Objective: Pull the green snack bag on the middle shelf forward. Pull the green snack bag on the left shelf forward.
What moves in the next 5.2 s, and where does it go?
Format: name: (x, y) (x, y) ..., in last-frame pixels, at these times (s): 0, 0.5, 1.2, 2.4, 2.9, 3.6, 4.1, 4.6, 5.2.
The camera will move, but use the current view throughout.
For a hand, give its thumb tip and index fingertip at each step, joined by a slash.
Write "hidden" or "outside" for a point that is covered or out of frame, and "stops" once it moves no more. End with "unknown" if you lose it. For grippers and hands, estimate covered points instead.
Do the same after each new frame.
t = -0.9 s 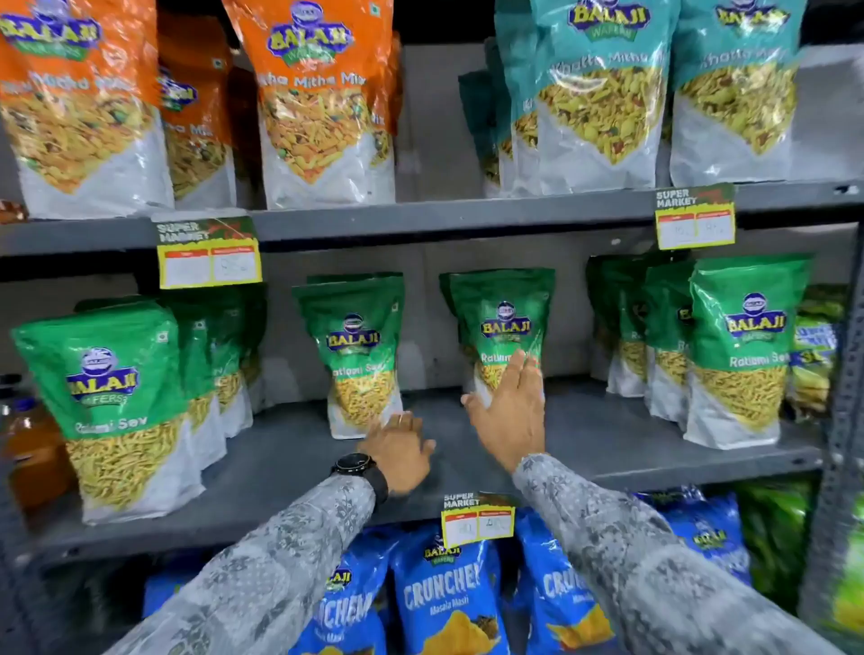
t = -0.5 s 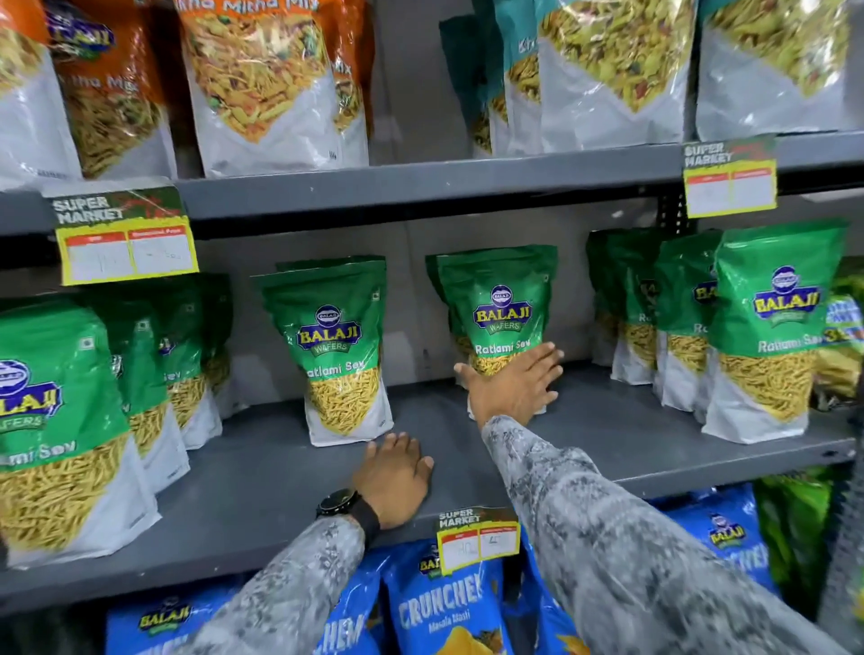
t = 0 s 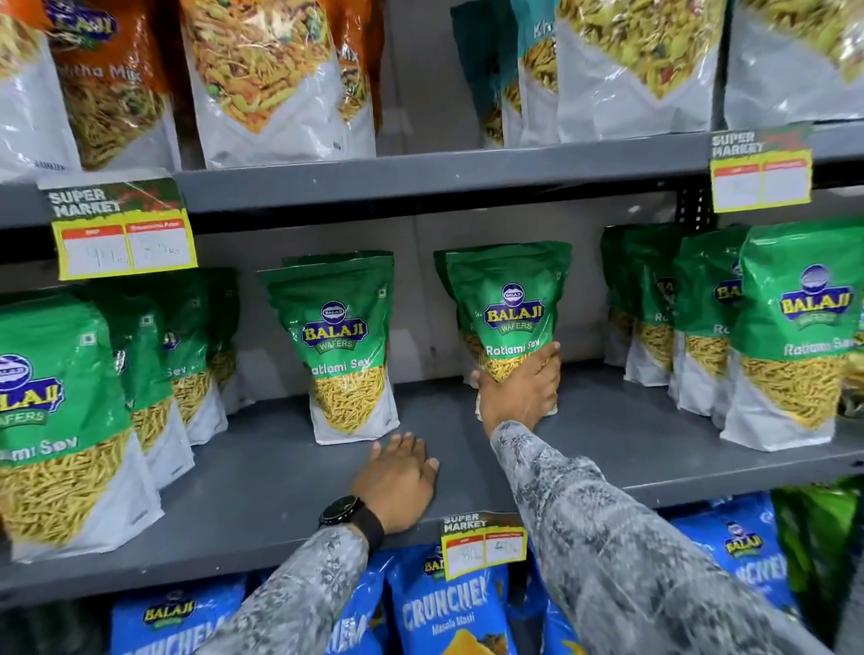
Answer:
green Ratlami Sev snack bag: (512, 328) (536, 340) (576, 364) stops
green Ratlami Sev snack bag: (339, 348) (339, 348) (339, 348) (339, 348) (339, 348) (335, 347) (335, 351) (328, 378) (324, 400)
left hand: (433, 459)/(420, 439) (431, 460)/(420, 444) (428, 460)/(417, 466) (430, 461)/(420, 456) (348, 455)/(340, 447) (270, 466)/(270, 459) (271, 466)/(271, 452) (268, 467)/(268, 467) (269, 468)/(268, 466)
right hand: (469, 375)/(556, 354) (497, 393)/(593, 368) (530, 424)/(649, 392) (539, 436)/(631, 386) (458, 433)/(539, 358) (288, 402)/(391, 359) (295, 414)/(384, 368) (288, 453)/(387, 391) (278, 488)/(394, 414)

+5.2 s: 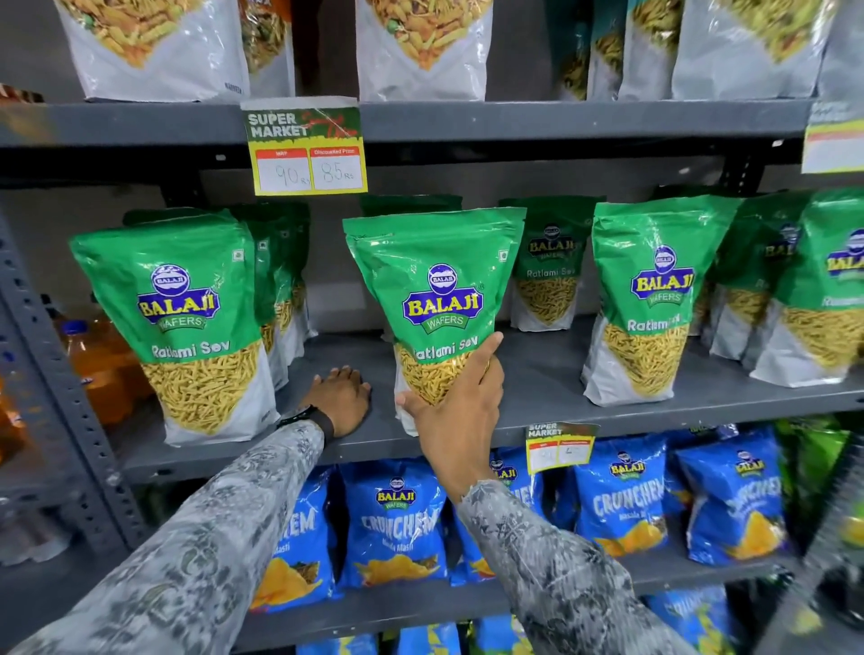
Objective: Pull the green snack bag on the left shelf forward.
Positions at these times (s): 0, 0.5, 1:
right hand: (399, 393)/(502, 335) (403, 393)/(498, 342) (407, 391)/(458, 335)

